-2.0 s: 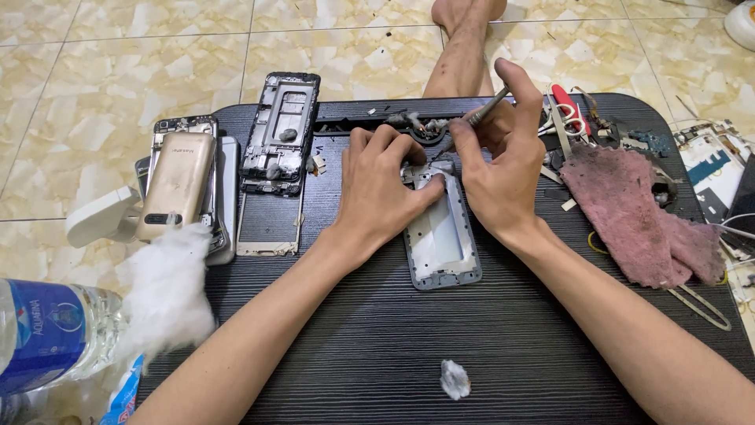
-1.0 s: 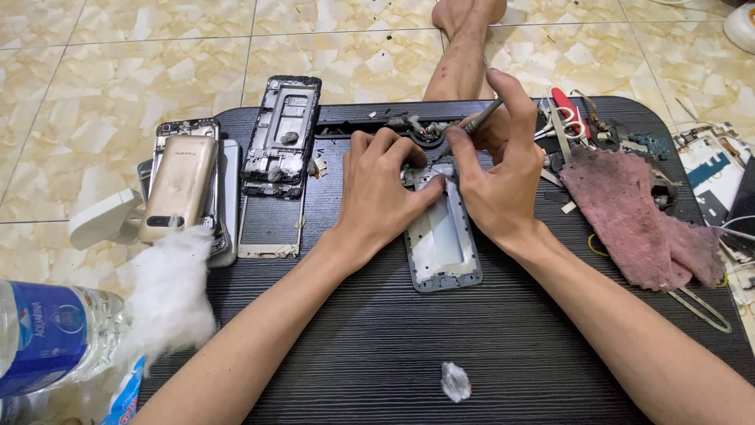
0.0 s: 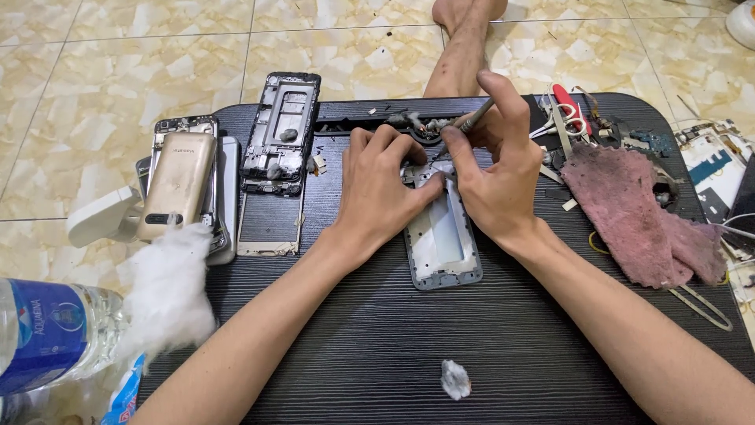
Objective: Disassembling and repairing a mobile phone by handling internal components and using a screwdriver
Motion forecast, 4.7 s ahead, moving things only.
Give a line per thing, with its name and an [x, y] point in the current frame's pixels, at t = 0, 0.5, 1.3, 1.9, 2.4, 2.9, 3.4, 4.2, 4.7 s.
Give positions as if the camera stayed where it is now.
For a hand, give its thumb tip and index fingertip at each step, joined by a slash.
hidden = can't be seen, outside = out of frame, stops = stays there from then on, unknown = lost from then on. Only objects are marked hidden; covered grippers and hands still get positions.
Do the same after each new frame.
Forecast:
grey precision screwdriver: [466, 124] [465, 123] [447, 122] [451, 122] [457, 122] [446, 122] [439, 126] [438, 129] [443, 133]
right hand: [447, 131]/[484, 75] [450, 132]/[485, 70] [433, 136]/[446, 76] [437, 142]/[460, 69] [446, 140]/[481, 68] [431, 139]/[454, 78] [425, 137]/[440, 85] [427, 142]/[441, 86] [426, 136]/[453, 76]

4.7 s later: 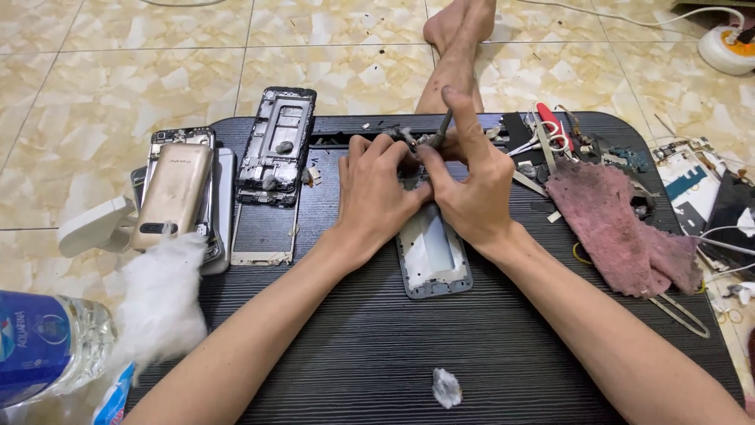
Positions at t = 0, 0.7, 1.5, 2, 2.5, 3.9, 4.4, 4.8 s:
grey precision screwdriver: [438, 139] [436, 137] [437, 136] [437, 137] [439, 137] [461, 120] [464, 119] [479, 117]
left hand: [427, 184]/[412, 170] [427, 181]/[410, 170] [429, 181]/[412, 171] [428, 179]/[415, 168] [431, 180]/[413, 168] [447, 195]/[415, 163] [442, 192]/[417, 159] [433, 192]/[417, 164]
right hand: [421, 143]/[447, 87] [419, 142]/[443, 87] [422, 145]/[438, 91] [426, 145]/[445, 87] [428, 145]/[446, 85] [446, 128]/[487, 65] [455, 127]/[500, 67] [470, 121]/[512, 69]

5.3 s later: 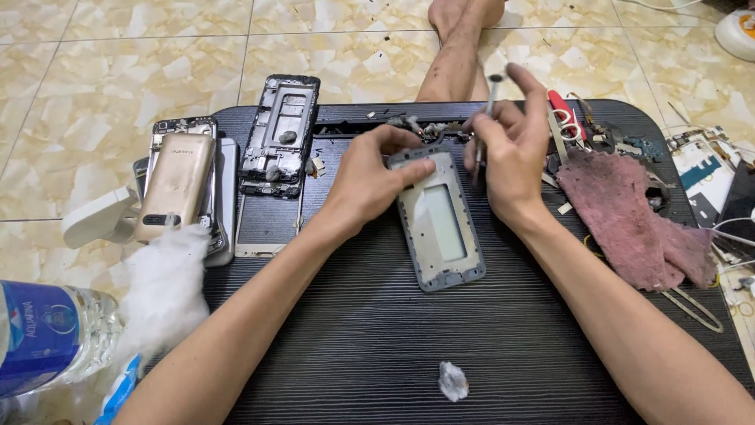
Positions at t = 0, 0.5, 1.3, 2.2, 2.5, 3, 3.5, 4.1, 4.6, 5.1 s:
grey precision screwdriver: [486, 124] [447, 129] [473, 139] [400, 130] [384, 139] [422, 129] [460, 128] stops
left hand: [429, 170]/[417, 146] [428, 146]/[425, 134] [418, 160]/[420, 150] [356, 192]/[362, 149] [342, 197]/[318, 144] [377, 164]/[352, 144] [410, 149]/[397, 131] [413, 153]/[392, 138] stops
right hand: [482, 121]/[509, 64] [447, 131]/[442, 95] [472, 102]/[455, 126] [407, 123]/[416, 109] [390, 137]/[394, 123] [442, 120]/[445, 110] [485, 121]/[487, 113] [483, 119]/[486, 113] stops

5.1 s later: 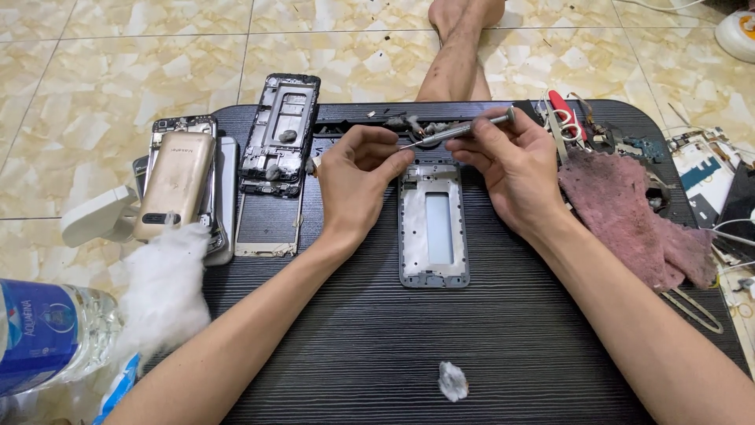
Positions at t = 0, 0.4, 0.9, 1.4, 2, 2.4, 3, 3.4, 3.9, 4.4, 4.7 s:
grey precision screwdriver: [459, 130] [459, 132] [459, 129] [458, 124] [461, 123] [460, 122] [474, 121] [489, 129] [476, 134] [451, 132] [450, 132]
left hand: [415, 155]/[398, 138] [413, 155]/[395, 137] [416, 155]/[401, 139] [412, 160]/[374, 132] [414, 163]/[378, 132] [416, 164]/[387, 134] [438, 183]/[413, 139] [443, 195]/[419, 152] [442, 192]/[418, 152] [436, 187]/[415, 152] [434, 189]/[416, 151]
right hand: [480, 120]/[482, 116] [479, 121]/[483, 119] [469, 123]/[503, 95] [453, 125]/[495, 79] [453, 129]/[496, 76] [445, 129]/[495, 67] [456, 130]/[505, 71] [475, 134]/[525, 70] [460, 144]/[506, 73] [444, 147]/[461, 78] [438, 148]/[463, 79]

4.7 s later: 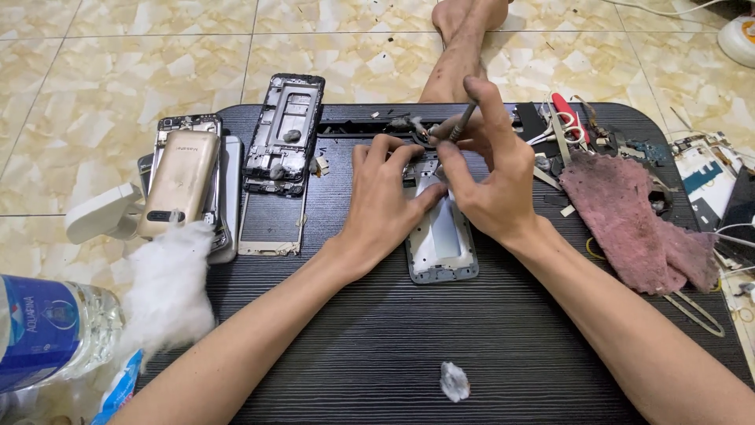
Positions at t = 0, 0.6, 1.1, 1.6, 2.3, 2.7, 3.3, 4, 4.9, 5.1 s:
grey precision screwdriver: [455, 133] [446, 142] [451, 140] [447, 147] [446, 146] [449, 142] [448, 142] [445, 144] [445, 146] [450, 142]
right hand: [443, 149]/[469, 81] [430, 156]/[456, 102] [429, 145]/[463, 90] [426, 152]/[448, 102] [438, 156]/[460, 91] [431, 149]/[453, 97] [433, 160]/[463, 89] [436, 160]/[454, 96] [435, 164]/[450, 101] [438, 164]/[460, 90]

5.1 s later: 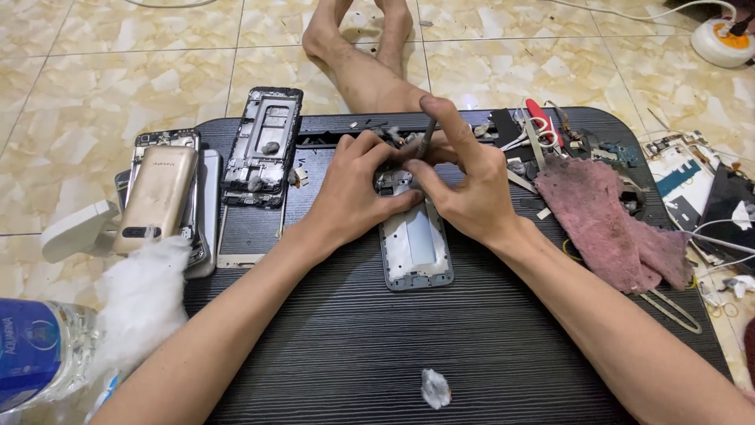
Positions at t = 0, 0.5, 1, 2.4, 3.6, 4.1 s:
grey precision screwdriver: [422, 146] [416, 148] [420, 148] [390, 163] [400, 155] [409, 149]
left hand: [412, 199]/[405, 157] [406, 198]/[398, 163] [412, 197]/[401, 166] [337, 175]/[324, 140] [348, 165]/[349, 153] [356, 160]/[355, 155]
right hand: [413, 168]/[427, 95] [408, 164]/[415, 110] [412, 164]/[427, 99] [383, 167]/[404, 163] [398, 158]/[420, 149] [405, 147]/[427, 141]

